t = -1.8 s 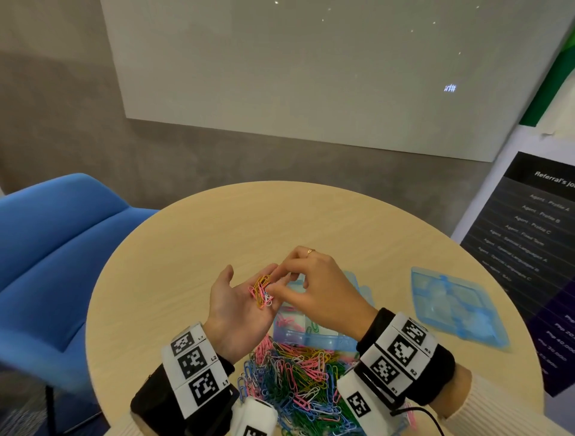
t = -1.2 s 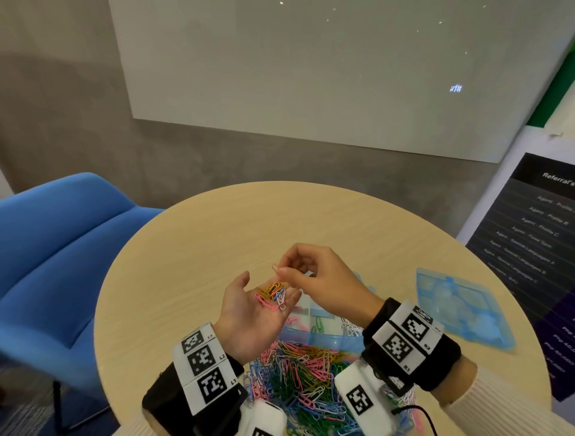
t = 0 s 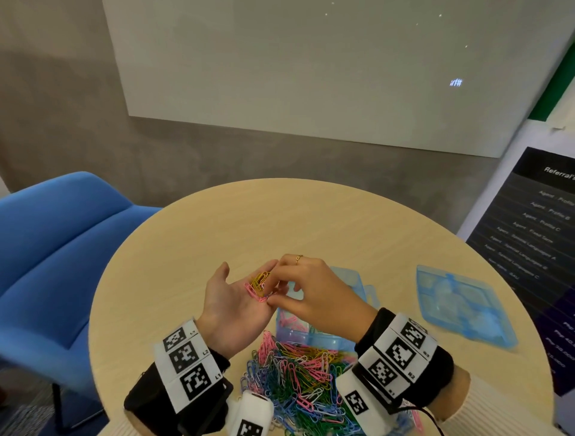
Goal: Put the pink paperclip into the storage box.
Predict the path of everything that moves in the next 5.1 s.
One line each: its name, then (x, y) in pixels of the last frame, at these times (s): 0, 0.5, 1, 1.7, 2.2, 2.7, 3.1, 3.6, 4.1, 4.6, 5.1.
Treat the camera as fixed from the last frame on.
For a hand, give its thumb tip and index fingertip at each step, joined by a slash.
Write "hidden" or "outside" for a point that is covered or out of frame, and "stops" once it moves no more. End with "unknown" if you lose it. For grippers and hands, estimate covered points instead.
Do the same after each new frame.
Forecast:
bunch of mostly yellow paperclips: (258, 285) (261, 290) (255, 287) (246, 284) (265, 289) (259, 290) (264, 292) (267, 291) (275, 294) (275, 294) (290, 309)
left hand: (228, 259)/(283, 266) (236, 264)/(291, 272) (234, 269)/(282, 274) (218, 267)/(260, 265) (256, 265)/(286, 266) (258, 276)/(284, 266) (262, 276)/(287, 264) (265, 276)/(284, 266) (279, 281)/(297, 276) (274, 279)/(302, 271) (279, 273)/(327, 290)
right hand: (267, 296)/(265, 294) (270, 284)/(271, 286) (250, 297)/(253, 296) (294, 285)/(293, 290) (278, 295)/(277, 293) (268, 308)/(265, 299) (271, 303)/(272, 304) (280, 288)/(272, 278) (285, 281)/(283, 283) (348, 290)/(345, 286) (301, 298)/(292, 292)

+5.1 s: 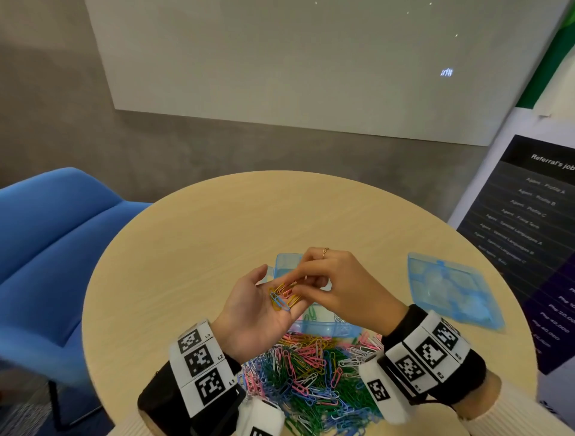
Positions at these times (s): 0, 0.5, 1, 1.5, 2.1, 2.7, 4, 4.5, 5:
bunch of mostly yellow paperclips: (283, 298) (280, 293) (265, 283) (277, 292) (273, 292) (268, 292) (258, 292) (260, 295) (265, 254)
left hand: (271, 263)/(319, 278) (269, 265)/(306, 275) (248, 256)/(288, 264) (266, 259)/(311, 280) (264, 262)/(305, 278) (263, 263)/(302, 273) (253, 267)/(286, 273) (250, 270)/(280, 272) (253, 228)/(271, 241)
right hand: (294, 287)/(284, 281) (298, 272)/(297, 275) (286, 264)/(283, 266) (281, 275)/(281, 276) (281, 277)/(281, 278) (275, 284)/(278, 287) (260, 303)/(263, 301) (328, 254)/(326, 256) (362, 286)/(357, 285)

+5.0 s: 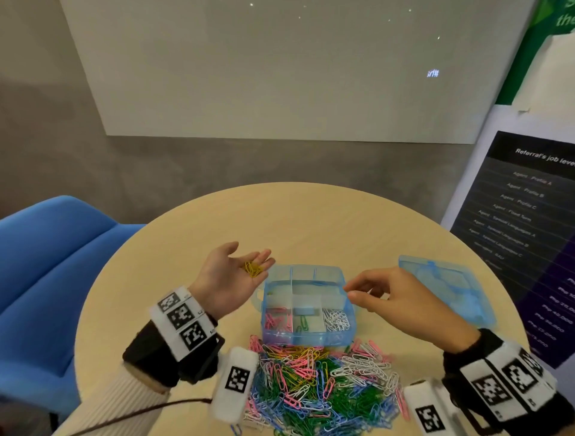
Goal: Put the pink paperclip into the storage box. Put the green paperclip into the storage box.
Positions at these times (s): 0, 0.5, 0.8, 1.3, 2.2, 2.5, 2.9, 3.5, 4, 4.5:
bunch of mostly yellow paperclips: (252, 268) (278, 287) stops
green paperclip: hidden hidden hidden hidden hidden hidden (324, 321) (304, 326) hidden hidden
left hand: (239, 243)/(260, 255) (269, 238)/(281, 244) (303, 283)/(317, 287) (335, 373)/(345, 364) (344, 386)/(345, 378) (344, 371)/(343, 369) (322, 326)/(318, 328) (313, 305)/(307, 297) (383, 403)/(369, 376) (368, 380)/(358, 375)
right hand: (347, 293)/(343, 293) (378, 329)/(373, 327) (374, 322)/(373, 320) (339, 312)/(341, 293) (348, 305)/(356, 295) (341, 287)/(341, 281) (343, 288)/(336, 286) (345, 288)/(337, 287) (344, 288)/(339, 287) (336, 288)/(337, 290)

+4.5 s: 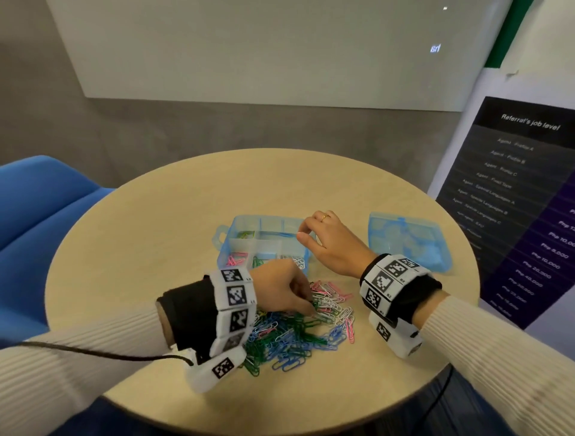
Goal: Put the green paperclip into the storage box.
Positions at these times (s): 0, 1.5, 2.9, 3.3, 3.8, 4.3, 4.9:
small bunch of green paperclips: hidden (294, 221) (267, 264) stops
left hand: (319, 309)/(312, 307) (296, 217)/(301, 224) (254, 238)/(265, 232) (263, 272)/(274, 267) (268, 281)/(278, 273) (266, 297)/(275, 275) (294, 379)/(321, 324)
right hand: (298, 232)/(302, 237) (299, 229)/(293, 231) (297, 233)/(298, 240) (302, 222)/(296, 221) (307, 230)/(308, 208) (296, 241)/(298, 229) (297, 245)/(296, 239)

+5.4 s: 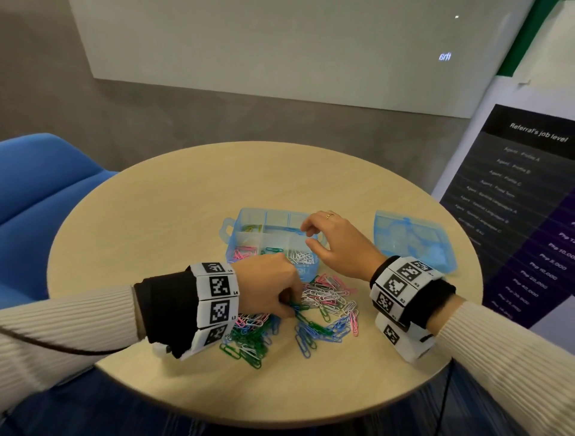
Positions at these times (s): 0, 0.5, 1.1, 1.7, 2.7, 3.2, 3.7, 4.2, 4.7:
bunch of blue and green paperclips: hidden (288, 252) (272, 215) (279, 243) (249, 234) (248, 244) (255, 242) (252, 248) (244, 252)
green paperclip: hidden hidden hidden hidden hidden hidden (259, 235) (254, 239) (246, 239)
left hand: (298, 311)/(299, 303) (293, 257)/(292, 256) (275, 213)/(284, 214) (280, 251)/(276, 247) (247, 234)/(251, 220) (246, 228)/(247, 228) (239, 204)/(236, 212) (248, 242)/(238, 241) (239, 231)/(236, 214)
right hand: (307, 238)/(303, 232) (303, 226)/(305, 240) (300, 227)/(306, 243) (285, 234)/(241, 241) (254, 221)/(226, 222) (257, 225)/(232, 227) (274, 216)/(241, 219) (268, 216)/(231, 225) (270, 221)/(226, 227)

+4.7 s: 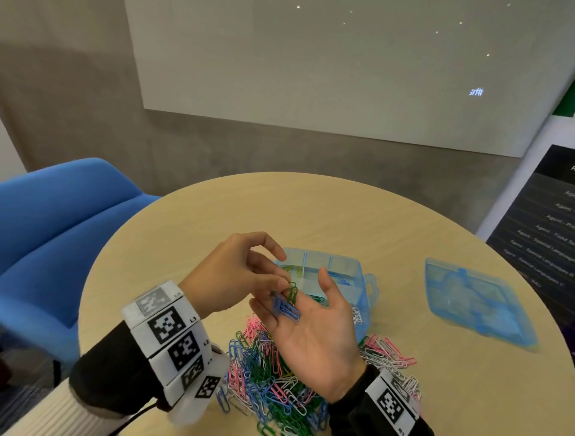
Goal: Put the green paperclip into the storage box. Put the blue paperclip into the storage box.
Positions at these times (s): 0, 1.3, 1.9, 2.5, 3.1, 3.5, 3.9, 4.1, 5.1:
bunch of blue and green paperclips: (287, 306) (369, 272) (356, 275) (369, 281) (388, 252) hidden hidden hidden hidden
green paperclip: (292, 292) (306, 269) hidden hidden hidden hidden hidden hidden hidden
left hand: (285, 283)/(282, 262) (303, 263)/(299, 251) (348, 254)/(349, 250) (353, 238)/(351, 242) (333, 243)/(331, 257) (272, 283)/(275, 287) (270, 359)/(279, 353) (273, 392)/(286, 376) (303, 377)/(313, 372)
right hand: (318, 272)/(268, 274) (413, 247)/(356, 238) (401, 250)/(347, 244) (406, 255)/(359, 249) (428, 220)/(397, 234) (394, 222)/(372, 225) (394, 343)/(391, 325) (402, 410)/(400, 329) (354, 361)/(361, 352)

